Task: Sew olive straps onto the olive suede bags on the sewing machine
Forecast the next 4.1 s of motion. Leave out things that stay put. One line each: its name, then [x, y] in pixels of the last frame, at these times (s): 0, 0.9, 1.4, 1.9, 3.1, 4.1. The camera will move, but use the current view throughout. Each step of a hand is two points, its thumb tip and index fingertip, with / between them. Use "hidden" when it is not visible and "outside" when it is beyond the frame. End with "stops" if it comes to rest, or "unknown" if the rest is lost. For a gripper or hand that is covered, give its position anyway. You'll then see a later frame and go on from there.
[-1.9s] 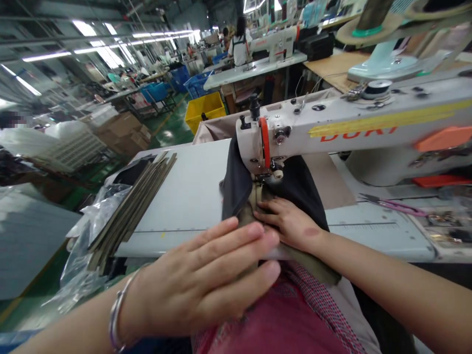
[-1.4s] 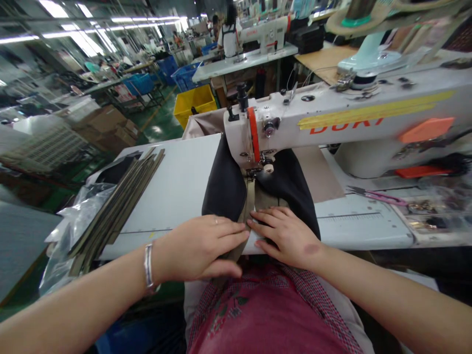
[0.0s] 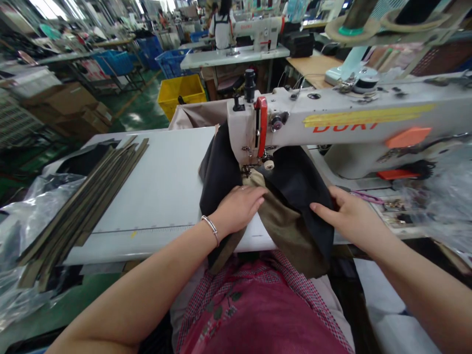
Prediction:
olive suede bag with black lining: [268, 205] [251, 203] [254, 204] [258, 200] [258, 201] [254, 185]
long olive strap: [232, 244] [245, 208] [236, 232] hidden [258, 229] [252, 211]
left hand: [264, 201]/[269, 196] [268, 268]/[273, 243] [226, 237]/[246, 224] unknown
right hand: [312, 204]/[320, 205] [267, 223]/[258, 217] [286, 248]/[260, 233] [290, 250]/[264, 240] [281, 259]/[261, 243] [274, 234]/[261, 225]

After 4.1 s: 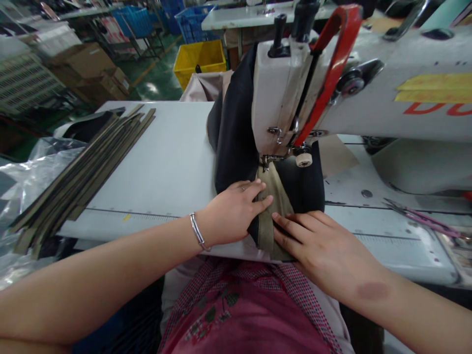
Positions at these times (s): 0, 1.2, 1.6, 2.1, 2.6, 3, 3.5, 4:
olive suede bag with black lining: [271, 182] [262, 177] [261, 173] [251, 161] [245, 141] [242, 131] stops
long olive strap: [265, 214] [266, 205] [265, 199] [264, 188] [266, 182] [264, 186] [266, 182] [266, 181]
left hand: [251, 223]/[273, 201] [258, 246]/[274, 234] [261, 238]/[274, 226] [262, 214]/[272, 205] [261, 195]/[272, 188] [258, 194]/[271, 183] [265, 197]/[266, 195] [266, 199]/[267, 200]
right hand: [289, 249]/[273, 235] [287, 264]/[277, 261] [284, 254]/[276, 251] [278, 231]/[277, 230] [274, 205]/[278, 210] [280, 202]/[272, 196] [280, 199]/[274, 197] unknown

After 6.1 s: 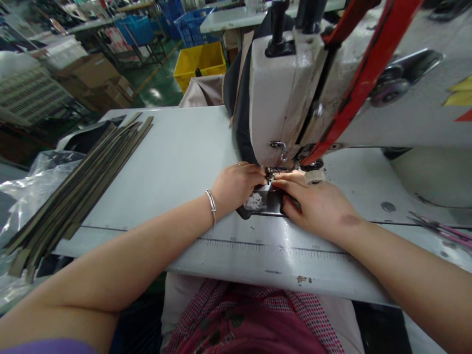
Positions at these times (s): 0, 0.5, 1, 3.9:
olive suede bag with black lining: [240, 113] hidden hidden [169, 267]

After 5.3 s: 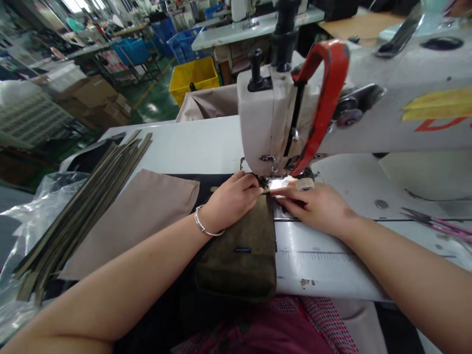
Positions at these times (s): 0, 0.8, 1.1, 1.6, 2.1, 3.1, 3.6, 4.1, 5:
olive suede bag with black lining: [195, 246] [197, 252] [198, 251] [197, 251] [196, 253] [200, 252] [198, 256] [179, 284] [165, 322]
short olive strap: [240, 190] [241, 189] [242, 189] [241, 188] [240, 188] [241, 184] [234, 191] [224, 207] [198, 251]
left hand: [260, 197]/[263, 194] [263, 193]/[265, 190] [262, 194]/[268, 191] [260, 193]/[267, 191] [259, 193]/[266, 192] [259, 189]/[266, 190] [199, 263]/[203, 215] [146, 258]/[155, 257] [123, 256]/[148, 244]
right hand: [283, 201]/[274, 194] [284, 200]/[275, 195] [284, 201]/[276, 196] [285, 201]/[273, 193] [283, 202]/[273, 193] [284, 199]/[274, 191] [284, 197]/[272, 190] [216, 315]/[216, 274] [234, 341]/[222, 302]

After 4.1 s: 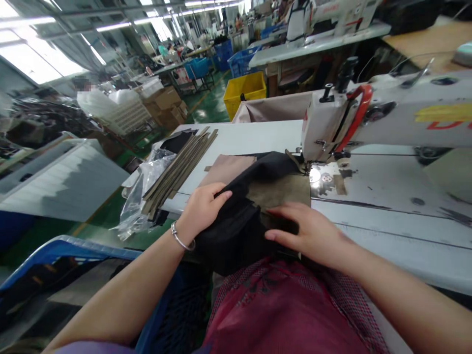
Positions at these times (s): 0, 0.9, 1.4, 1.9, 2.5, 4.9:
olive suede bag with black lining: [247, 211] [248, 217] [259, 201] [223, 105] [275, 127] hidden
short olive strap: [294, 160] [290, 165] [284, 161] hidden hidden hidden
left hand: [231, 192]/[231, 197] [234, 178]/[236, 182] [265, 262]/[265, 208] [189, 29]/[184, 41] [256, 155]/[265, 147] [239, 262]/[237, 260]
right hand: [273, 226]/[269, 214] [289, 230]/[280, 216] [283, 233]/[275, 223] [310, 193]/[302, 192] [307, 195]/[298, 195] [327, 189]/[309, 187]

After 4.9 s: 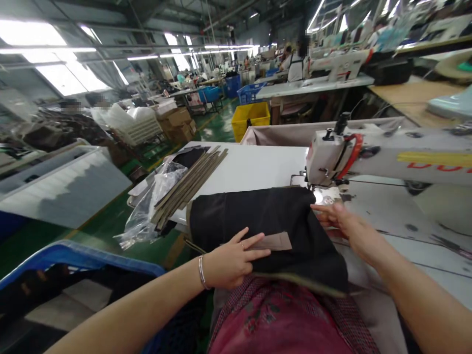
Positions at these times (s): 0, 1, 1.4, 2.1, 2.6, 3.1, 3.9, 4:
olive suede bag with black lining: [265, 234] [277, 261] [272, 263] [313, 259] [307, 269] [333, 265] [348, 260] [349, 259]
left hand: [248, 277]/[246, 275] [277, 225]/[274, 223] [279, 252]/[286, 221] [339, 235]/[354, 233] [346, 217]/[344, 207] unknown
right hand: [331, 211]/[314, 208] [283, 243]/[281, 245] [336, 294]/[336, 292] [409, 273]/[410, 256] [419, 335]/[423, 335] [362, 237]/[347, 223] [340, 227]/[340, 204] [336, 229]/[336, 205]

